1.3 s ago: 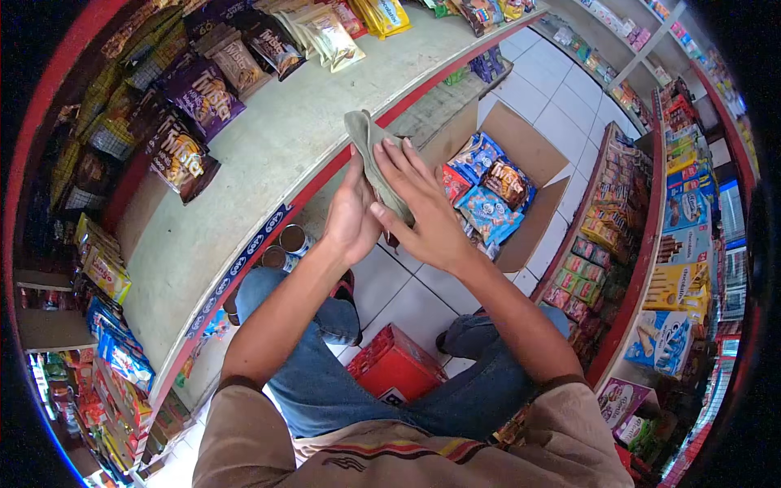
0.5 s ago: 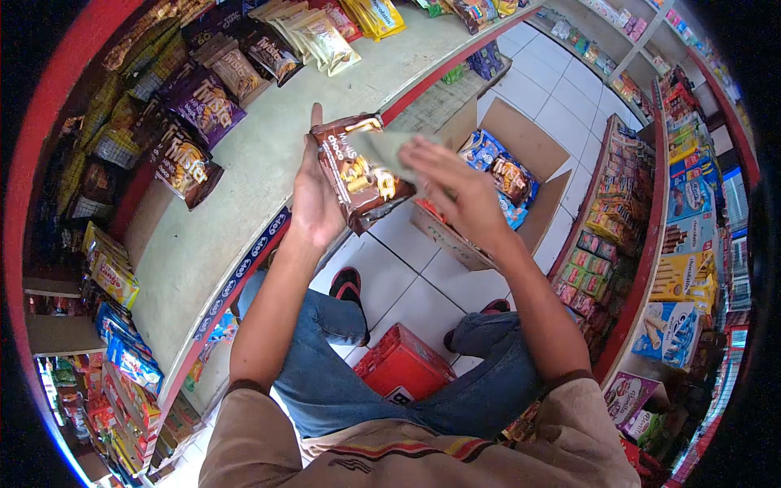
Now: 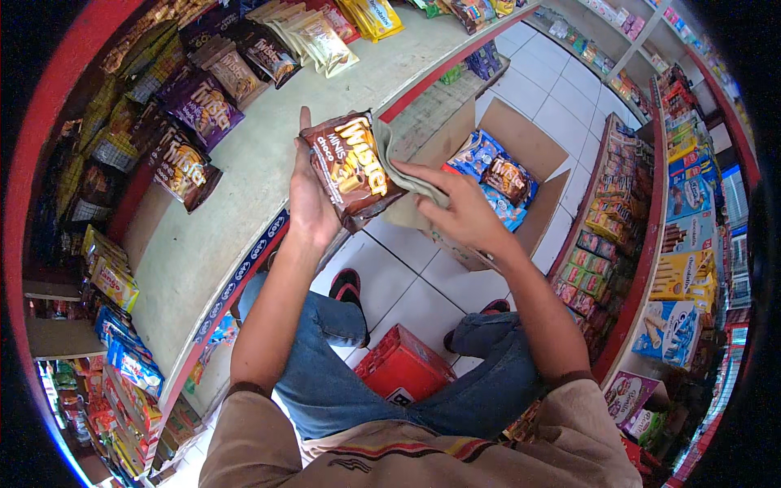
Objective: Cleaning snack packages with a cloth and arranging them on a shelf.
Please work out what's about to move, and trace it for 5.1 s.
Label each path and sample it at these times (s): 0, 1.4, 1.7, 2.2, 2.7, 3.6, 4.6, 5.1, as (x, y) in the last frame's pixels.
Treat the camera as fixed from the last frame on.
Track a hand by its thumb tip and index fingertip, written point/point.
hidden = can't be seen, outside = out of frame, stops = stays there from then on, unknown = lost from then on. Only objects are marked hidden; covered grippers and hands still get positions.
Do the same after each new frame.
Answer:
gray-green cloth: (405, 189) (418, 148) (388, 153) (393, 163) (380, 177) (378, 218) (443, 184) (341, 215)
brown Twister Minis choco packet: (351, 168) (381, 181) (389, 199) (394, 199) (401, 198) (357, 163) (374, 150) (295, 131)
left hand: (299, 135)/(315, 109) (351, 143)/(372, 141) (360, 152)/(381, 144) (355, 149)/(382, 146) (354, 152)/(391, 153) (304, 139)/(337, 115) (297, 143)/(318, 134) (307, 148)/(299, 129)
right hand: (422, 199)/(405, 159) (440, 172)/(434, 125) (418, 196)/(385, 153) (424, 195)/(392, 159) (409, 209)/(383, 167) (409, 237)/(372, 222) (415, 196)/(420, 178) (376, 232)/(353, 210)

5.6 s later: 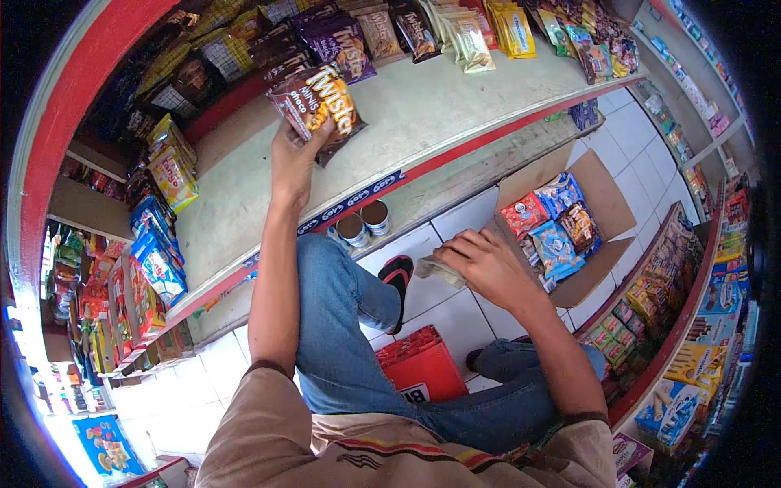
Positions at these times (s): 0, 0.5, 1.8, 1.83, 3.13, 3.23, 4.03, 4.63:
gray-green cloth: (437, 268) (430, 286) (435, 290) (435, 290) (523, 229) (529, 237) (540, 259) (547, 272)
brown Twister Minis choco packet: (581, 228) (581, 228) (581, 228) (581, 228) (581, 228) (581, 228) (581, 228) (574, 189)
left hand: (331, 122)/(317, 107) (316, 127)/(294, 123) (310, 116)/(270, 106) (309, 115)/(269, 106) (539, 251)/(529, 206) (541, 255)/(534, 211) (564, 224)/(564, 199) (562, 174)/(556, 165)
right hand: (459, 268)/(446, 255) (449, 282)/(437, 273) (452, 284)/(440, 276) (452, 284)/(440, 277) (522, 238)/(537, 211) (530, 250)/(537, 220) (492, 280)/(490, 279) (552, 260)/(545, 256)

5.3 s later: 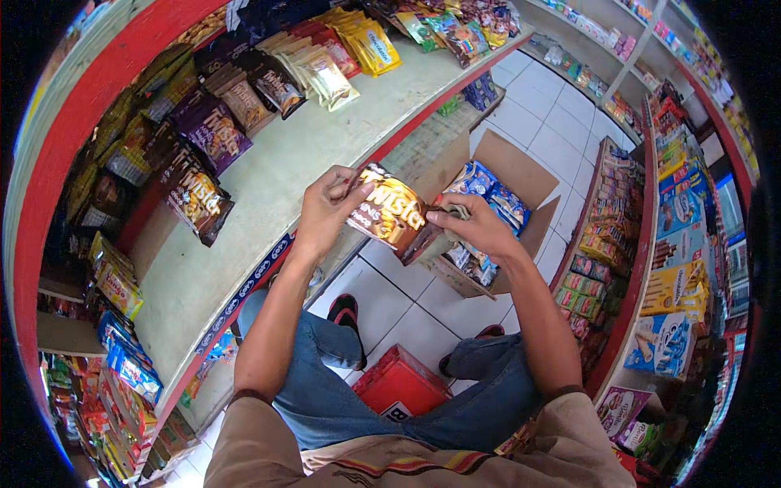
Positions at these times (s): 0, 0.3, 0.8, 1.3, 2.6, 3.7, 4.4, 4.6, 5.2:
gray-green cloth: (451, 217) (435, 238) (427, 249) (388, 202) (393, 193) (393, 222) (418, 219) (433, 194) (443, 210)
brown Twister Minis choco packet: (393, 212) (392, 200) (372, 197) (401, 250) (411, 241) (401, 230) (369, 199) (382, 207) (400, 193)
left hand: (372, 184)/(365, 180) (367, 172)/(367, 168) (333, 157)/(362, 161) (370, 188)/(396, 188) (372, 183)/(401, 184) (368, 179)/(401, 171) (328, 159)/(358, 143) (341, 161)/(371, 146) unknown
right hand: (431, 220)/(437, 224) (433, 207)/(435, 221) (421, 232)/(420, 230) (410, 237)/(386, 197) (421, 236)/(397, 187) (407, 255)/(378, 235) (447, 233)/(417, 222) (455, 214)/(432, 169) (444, 209)/(437, 198)

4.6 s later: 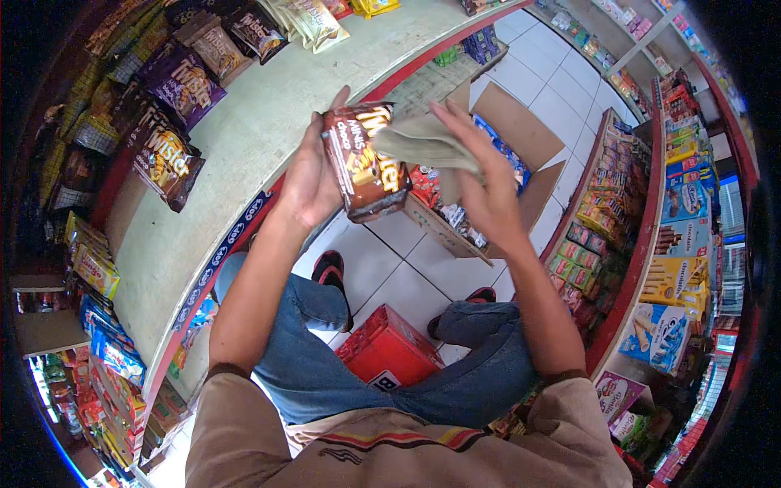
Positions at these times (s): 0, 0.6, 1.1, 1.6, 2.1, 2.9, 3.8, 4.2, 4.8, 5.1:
gray-green cloth: (427, 146) (436, 165) (439, 133) (460, 148) (392, 131) (382, 173) (399, 122) (371, 175) (448, 155) (406, 151)
brown Twister Minis choco packet: (366, 161) (387, 146) (404, 133) (375, 151) (396, 184) (386, 161) (393, 177) (355, 139) (364, 147) (377, 156)
right hand: (452, 170)/(427, 117) (437, 164)/(430, 151) (425, 174)/(433, 137) (466, 145)/(465, 114) (425, 179)/(403, 126) (395, 213)/(364, 172) (427, 166)/(418, 124) (420, 205)/(380, 171) (461, 146)/(454, 130) (420, 169)/(412, 145)

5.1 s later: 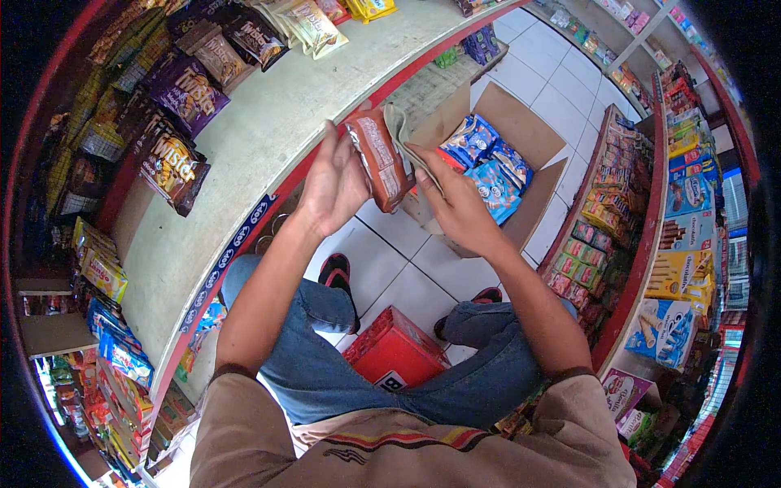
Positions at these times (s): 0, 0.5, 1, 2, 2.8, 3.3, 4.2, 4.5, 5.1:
gray-green cloth: (408, 152) (445, 203) (453, 205) (405, 171) (405, 175) (405, 180) (556, 133) (586, 147) (583, 149)
brown Twister Minis choco packet: (379, 159) (404, 169) (408, 170) (185, 172) (188, 172) (189, 172) (182, 181) stops
left hand: (332, 118)/(381, 113) (404, 157)/(381, 134) (411, 177)/(391, 143) (193, 184)/(167, 182) (189, 183)/(144, 176) (176, 184)/(148, 179) (432, 187)/(436, 150) (472, 196)/(474, 171) (451, 170)/(451, 143)
right hand: (422, 170)/(414, 146) (434, 153)/(433, 146) (434, 148)/(431, 144) (411, 140)/(406, 141) (404, 151)/(402, 149) (406, 155)/(405, 152) (592, 111)/(578, 104) (623, 139)/(610, 128) (618, 138)/(607, 129)

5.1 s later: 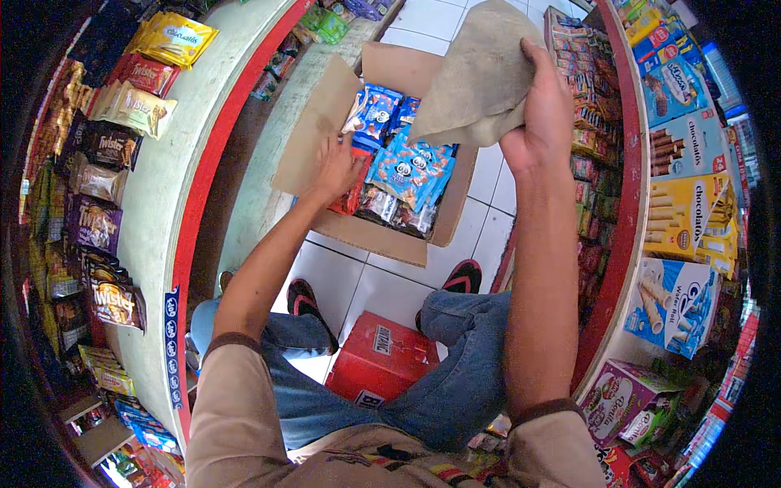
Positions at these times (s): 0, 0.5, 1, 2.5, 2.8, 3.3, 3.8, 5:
gray-green cloth: (480, 79) (491, 81) (444, 90) (212, 272) (249, 147) (208, 198) (214, 216) (209, 208)
dark blue snack packet: (359, 116) (372, 112) (323, 128) (194, 212) (220, 222) (230, 241) (224, 234) (245, 262)
left hand: (362, 159)/(351, 130) (384, 141)/(363, 102) (317, 142)/(311, 119) (164, 200)/(199, 174) (188, 197)/(235, 182) (188, 200)/(222, 174) (191, 200)/(216, 167) (211, 206)/(247, 183)
right hand: (526, 41)/(509, 34) (542, 44)/(519, 38) (478, 41)/(456, 41) (255, 264)/(220, 246) (260, 174)/(261, 135) (257, 221)/(219, 200) (245, 250)/(217, 220) (243, 244)/(211, 203)

